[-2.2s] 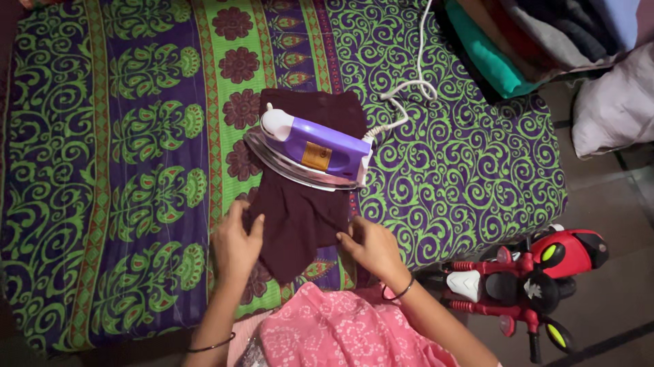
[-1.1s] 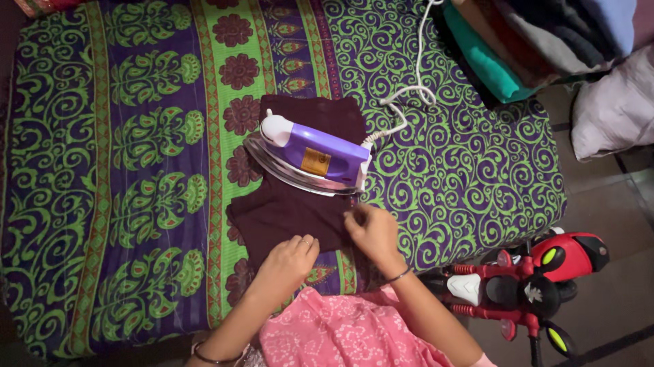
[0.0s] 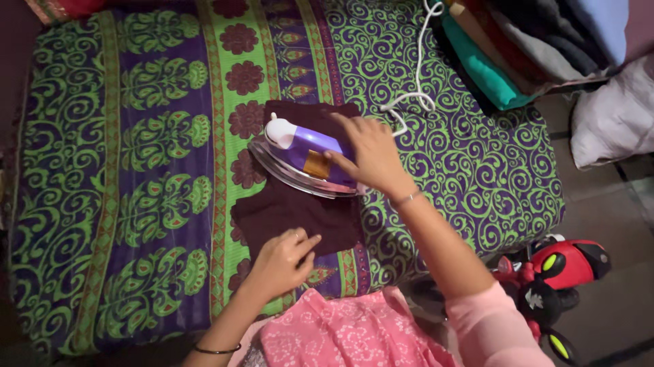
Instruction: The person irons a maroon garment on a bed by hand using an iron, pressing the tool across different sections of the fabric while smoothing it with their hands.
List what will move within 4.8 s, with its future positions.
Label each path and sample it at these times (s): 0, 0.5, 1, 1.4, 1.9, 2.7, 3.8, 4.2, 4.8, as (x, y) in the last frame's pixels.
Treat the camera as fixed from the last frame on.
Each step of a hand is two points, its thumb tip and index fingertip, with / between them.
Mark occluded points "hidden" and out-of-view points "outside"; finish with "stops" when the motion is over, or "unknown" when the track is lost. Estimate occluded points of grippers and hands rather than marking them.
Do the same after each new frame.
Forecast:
purple and white iron: (309, 160) (291, 150) (322, 191) (354, 224) (328, 205) (323, 204) (293, 212) (305, 236) (310, 205)
left hand: (310, 258)/(317, 237) (295, 254)/(277, 207) (288, 265)/(256, 214) (288, 267)/(252, 214) (288, 274)/(283, 252) (244, 198)/(229, 194) (195, 219)/(195, 209) (226, 219)/(196, 198) (234, 223)/(197, 200)
right hand: (326, 154)/(333, 111) (286, 134)/(294, 105) (322, 183)/(337, 154) (364, 229)/(373, 194) (336, 201)/(349, 174) (340, 206)/(343, 177) (311, 208)/(310, 187) (322, 248)/(311, 218) (333, 207)/(322, 181)

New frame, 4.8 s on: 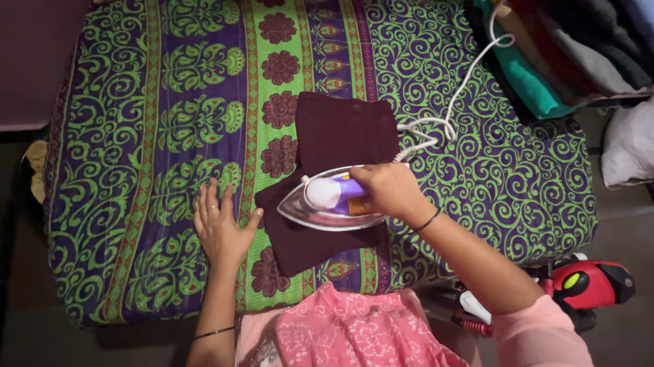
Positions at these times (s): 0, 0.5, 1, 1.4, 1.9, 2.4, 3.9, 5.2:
purple and white iron: (337, 200) (318, 180) (310, 171) (354, 223) (355, 188) (372, 196) (387, 213) (370, 232)
left hand: (261, 210)/(228, 185) (261, 210)/(228, 184) (260, 210)/(227, 185) (260, 211)/(226, 186) (258, 212)/(225, 187) (294, 270)/(303, 258) (302, 273)/(307, 263) (279, 275)/(286, 261)
right hand: (362, 204)/(354, 177) (335, 179)/(341, 158) (325, 164)/(328, 148) (369, 237)/(371, 207) (373, 187)/(381, 166) (368, 184)/(395, 169) (399, 221)/(400, 198) (386, 243)/(395, 216)

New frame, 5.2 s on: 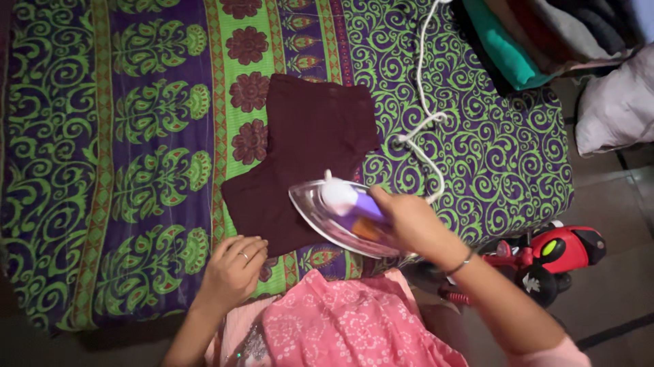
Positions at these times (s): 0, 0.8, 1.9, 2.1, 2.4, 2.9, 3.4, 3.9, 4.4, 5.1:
purple and white iron: (347, 216) (364, 211) (397, 205) (429, 194) (461, 158) (473, 152) stops
maroon garment: (305, 163) (305, 163) (305, 163) (305, 163) (305, 163) (308, 166) (341, 172) (284, 167) (295, 163) (308, 164)
left hand: (258, 265)/(264, 250) (264, 263)/(266, 255) (315, 254)/(315, 231) (296, 256)/(301, 232) (285, 252)/(289, 227) (288, 242)/(295, 222) (306, 233)/(302, 220) (225, 217)/(221, 207) (251, 252)/(229, 223) (307, 118)/(304, 109)
right hand: (366, 226)/(373, 199) (382, 221)/(383, 193) (417, 214)/(425, 188) (450, 197)/(460, 174) (475, 147)/(495, 128) (370, 166)/(358, 137) (411, 121)/(406, 112) (293, 66)/(292, 36) (369, 123)/(381, 109) (363, 128)/(374, 109)

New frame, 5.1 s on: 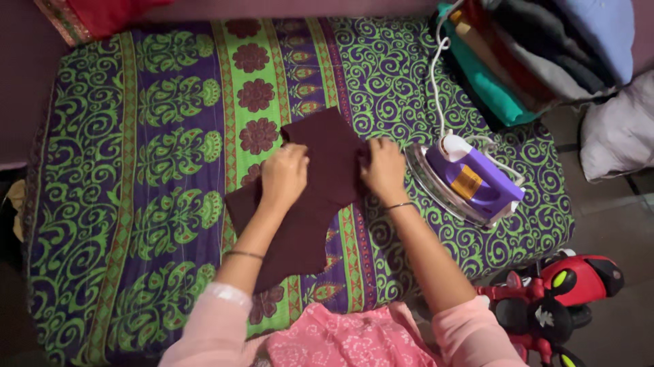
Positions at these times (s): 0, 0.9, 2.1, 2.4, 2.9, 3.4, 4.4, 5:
purple and white iron: (467, 181) (467, 181) (458, 176) (453, 179) (403, 194) (351, 133) (355, 177) (323, 148)
maroon garment: (310, 199) (299, 184) stops
left hand: (307, 156)/(304, 148) (314, 167)/(297, 135) (303, 174)/(272, 138) (307, 179)/(272, 138) (308, 180)/(273, 137) (306, 181)/(276, 136) (265, 160)/(260, 157) (254, 156)/(248, 155)
right hand: (362, 162)/(371, 144) (314, 155)/(322, 124) (457, 152)/(475, 128) (454, 171)/(475, 158) (409, 194)/(423, 176) (350, 114)/(374, 108) (366, 177)/(374, 156) (338, 142)/(340, 128)

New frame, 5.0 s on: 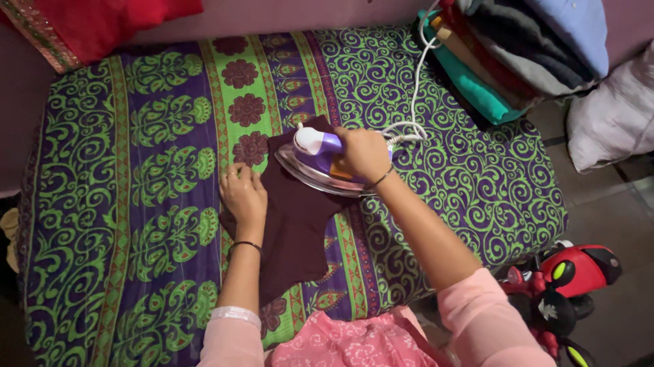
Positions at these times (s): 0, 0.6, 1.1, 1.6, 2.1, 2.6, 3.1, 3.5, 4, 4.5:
purple and white iron: (325, 161) (321, 171) (318, 135) (327, 143) (318, 180) (305, 150) (333, 176) (351, 154) (323, 127) (328, 148)
left hand: (257, 173)/(251, 172) (259, 186)/(250, 170) (260, 191)/(238, 168) (250, 188)/(233, 172) (242, 187)/(230, 174) (240, 184)/(229, 173) (240, 184)/(227, 173) (240, 184)/(227, 173) (240, 184)/(228, 173) (233, 182)/(222, 172)
right hand: (339, 155)/(340, 140) (335, 162)/(342, 146) (332, 125)/(337, 112) (342, 134)/(349, 127) (332, 172)/(332, 147) (319, 139)/(318, 121) (347, 173)/(351, 153) (362, 147)/(371, 137) (336, 117)/(341, 110) (344, 141)/(348, 132)

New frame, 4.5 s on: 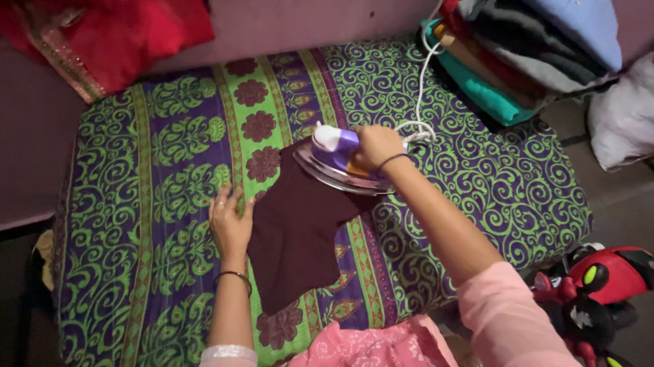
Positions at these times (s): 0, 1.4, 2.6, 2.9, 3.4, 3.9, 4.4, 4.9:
purple and white iron: (342, 161) (297, 205) (337, 209) (303, 217) (291, 204) (288, 199) (290, 203) (315, 218)
maroon garment: (304, 216) (303, 252) (289, 243) (300, 257) stops
left hand: (251, 199)/(240, 189) (257, 246)/(238, 236) (232, 227)/(229, 233) (230, 228)/(227, 234) (257, 257)/(251, 269) (322, 295)/(306, 275) (338, 293)/(338, 276) (351, 317)/(346, 283)
right hand: (357, 153)/(361, 144) (309, 197)/(309, 178) (350, 199)/(355, 183) (317, 203)/(313, 187) (305, 194)/(306, 180) (305, 187)/(303, 175) (286, 205)/(298, 177) (327, 211)/(328, 193)

